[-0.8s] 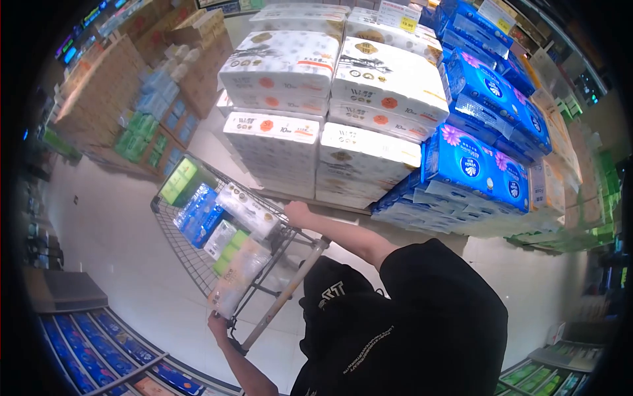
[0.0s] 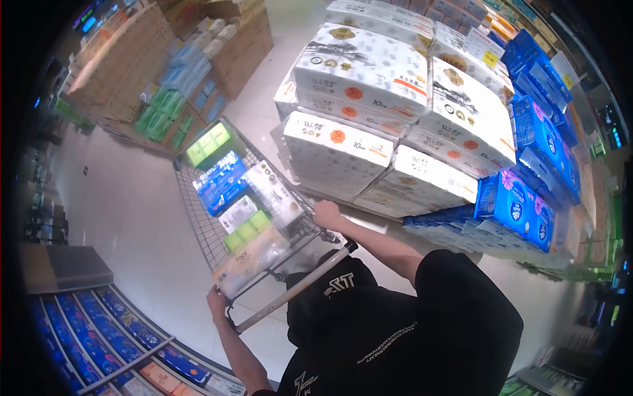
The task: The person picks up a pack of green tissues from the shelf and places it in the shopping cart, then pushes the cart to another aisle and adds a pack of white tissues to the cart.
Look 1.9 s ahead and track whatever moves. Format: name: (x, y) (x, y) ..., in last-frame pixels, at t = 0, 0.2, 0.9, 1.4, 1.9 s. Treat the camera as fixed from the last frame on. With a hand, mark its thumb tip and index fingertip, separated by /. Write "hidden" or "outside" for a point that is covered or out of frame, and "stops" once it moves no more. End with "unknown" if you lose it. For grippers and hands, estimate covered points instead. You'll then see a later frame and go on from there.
metal shopping cart: (251, 218) (242, 208) (211, 173) (207, 149) (210, 132)
left hand: (223, 290)/(218, 284) (212, 278)/(209, 273) (168, 230)/(169, 224) (156, 194)/(159, 190) (157, 167)/(158, 165)
right hand: (316, 217)/(320, 214) (305, 211)/(310, 207) (263, 187)/(269, 184) (250, 165)/(256, 165) (251, 149)/(255, 150)

